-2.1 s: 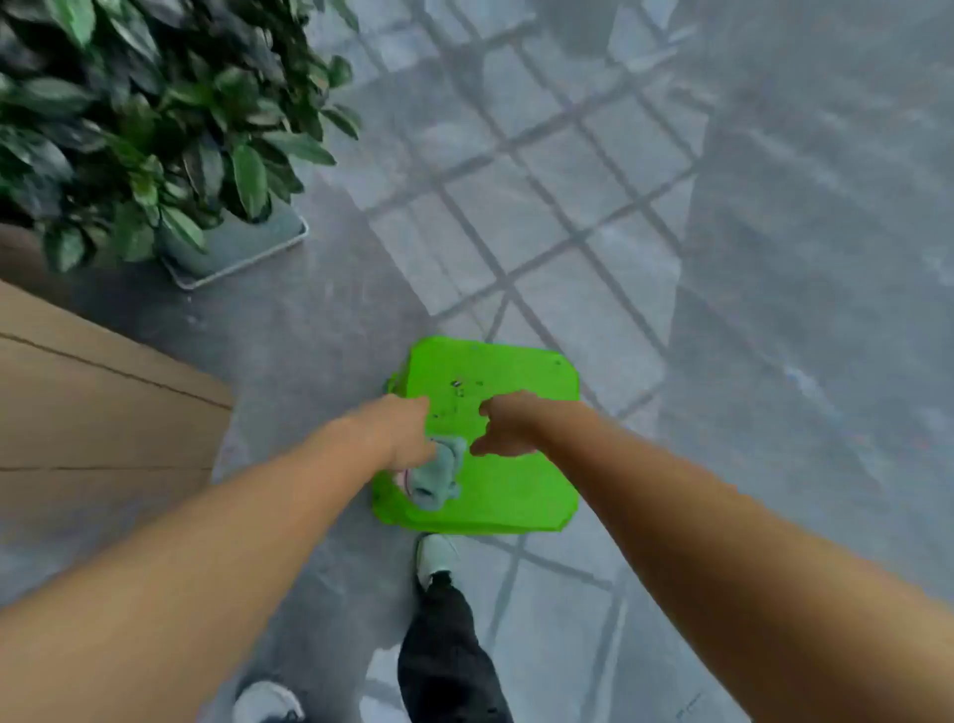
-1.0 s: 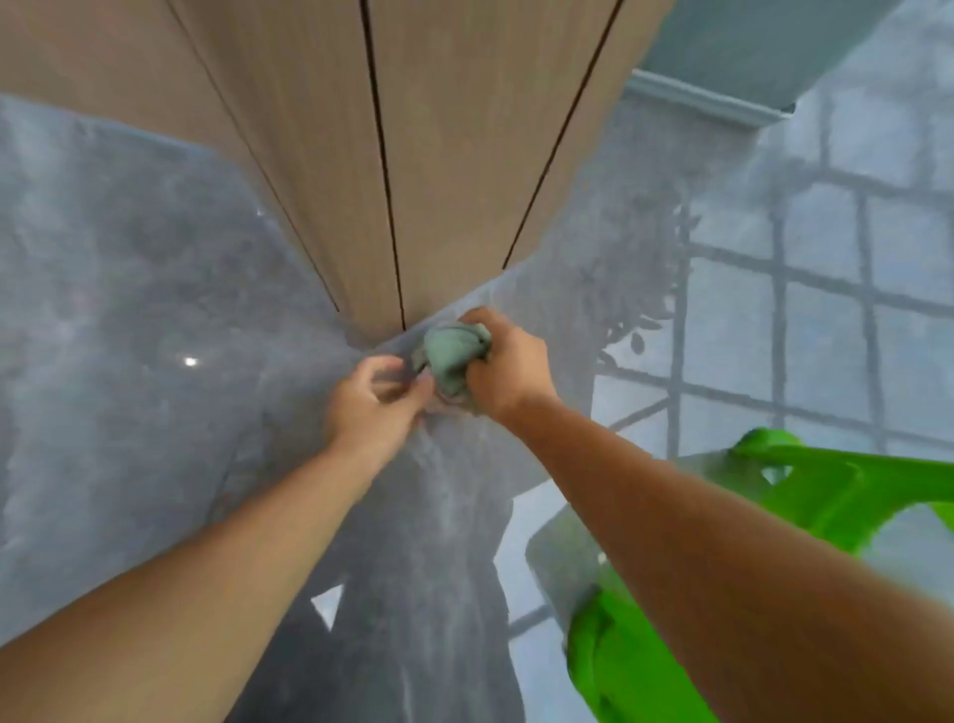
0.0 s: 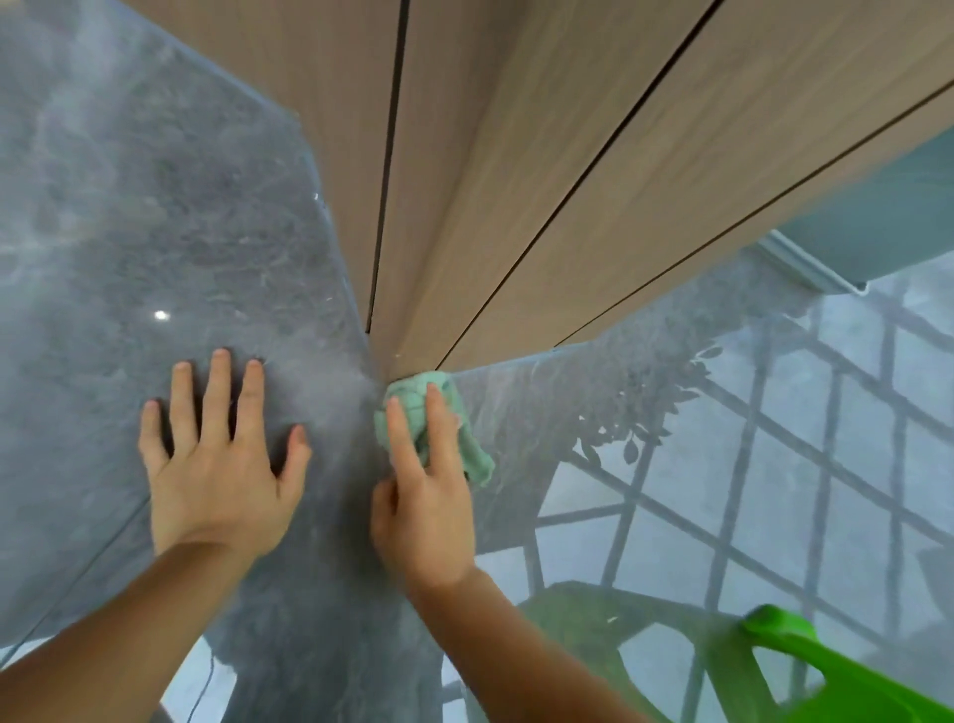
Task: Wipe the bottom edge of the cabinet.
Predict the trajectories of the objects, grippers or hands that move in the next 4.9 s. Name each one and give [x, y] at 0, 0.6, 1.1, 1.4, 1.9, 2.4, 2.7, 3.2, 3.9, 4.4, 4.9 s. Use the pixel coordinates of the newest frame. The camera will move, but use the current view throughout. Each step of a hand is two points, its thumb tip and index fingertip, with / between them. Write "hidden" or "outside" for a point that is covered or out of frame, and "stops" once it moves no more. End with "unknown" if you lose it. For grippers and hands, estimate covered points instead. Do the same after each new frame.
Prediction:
green and pink rag: [428, 422] [561, 370] [423, 418] [459, 419] [464, 407] [439, 410] [642, 379] [459, 411] [459, 424] [414, 428] [332, 420]
left hand: [291, 431]/[240, 367] [293, 430]/[240, 367] [290, 428]/[240, 365] [289, 426]/[239, 363] [289, 427]/[237, 365] [289, 428]/[238, 364] [291, 425]/[238, 360] [294, 426]/[240, 362] [293, 429]/[241, 366] [291, 428]/[242, 367] [139, 365]/[53, 331]
right hand: [398, 475]/[394, 401] [497, 405]/[550, 358] [376, 473]/[378, 412] [439, 478]/[428, 415] [403, 455]/[438, 379] [369, 512]/[365, 433] [562, 415]/[582, 360] [428, 516]/[409, 439] [393, 502]/[389, 419] [351, 542]/[354, 433] [248, 542]/[278, 414]

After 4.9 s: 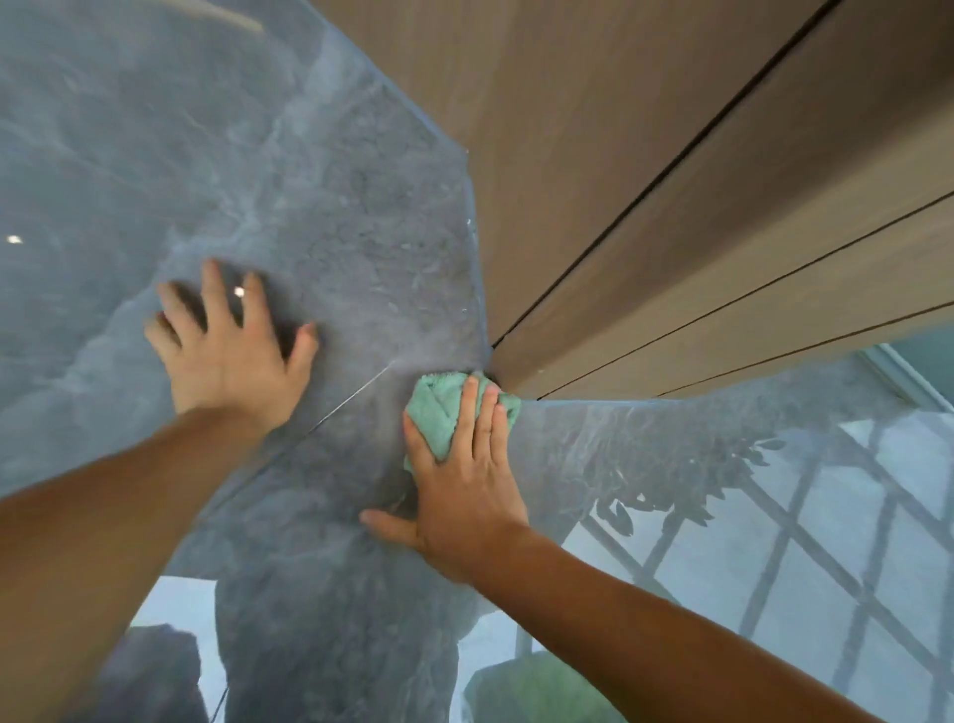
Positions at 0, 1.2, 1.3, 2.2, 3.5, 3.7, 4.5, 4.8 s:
green and pink rag: [455, 416] [412, 241] [432, 236] [428, 233] [520, 433] [517, 439] [701, 452] [535, 433]
left hand: [309, 331]/[246, 289] [293, 322]/[223, 283] [292, 324]/[223, 282] [295, 324]/[225, 282] [295, 320]/[230, 271] [294, 315]/[230, 265] [290, 314]/[224, 265] [291, 320]/[224, 276]
right hand: [366, 506]/[409, 399] [371, 229]/[410, 173] [347, 244]/[413, 193] [350, 263]/[382, 212] [375, 477]/[460, 410] [466, 502]/[492, 427] [620, 450]/[679, 419] [417, 433]/[504, 403]

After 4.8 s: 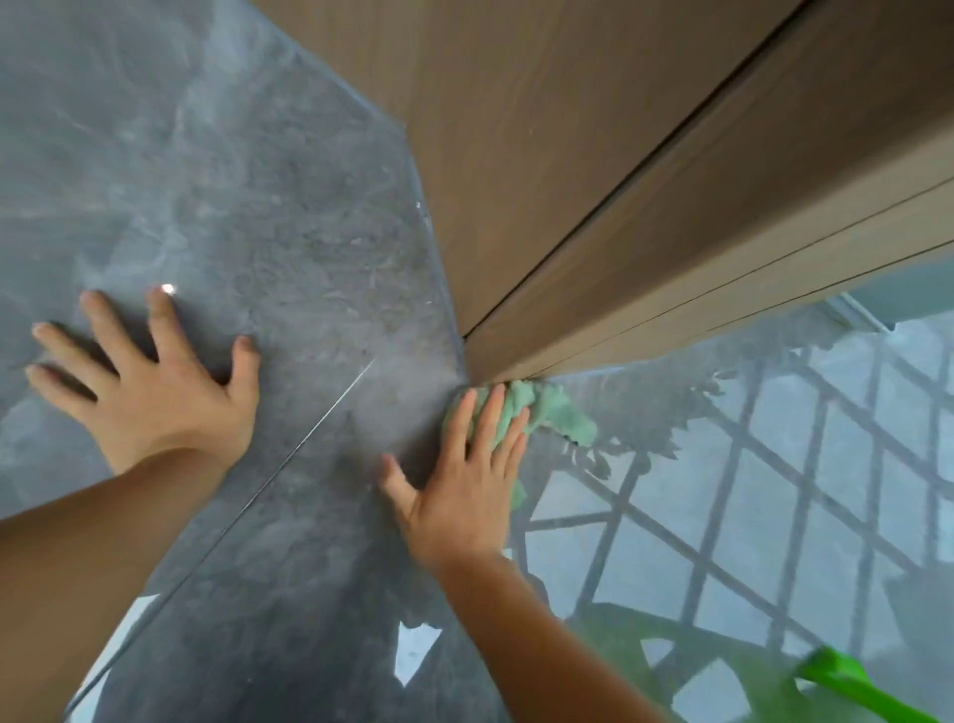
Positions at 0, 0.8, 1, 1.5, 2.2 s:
green and pink rag: [519, 420] [421, 354] [379, 169] [406, 371] outside
left hand: [242, 344]/[153, 303] [243, 344]/[151, 303] [240, 344]/[149, 307] [245, 350]/[154, 310] outside
right hand: [400, 442]/[483, 394] [310, 384]/[401, 313] [280, 174]/[359, 132] [299, 436]/[386, 368] outside

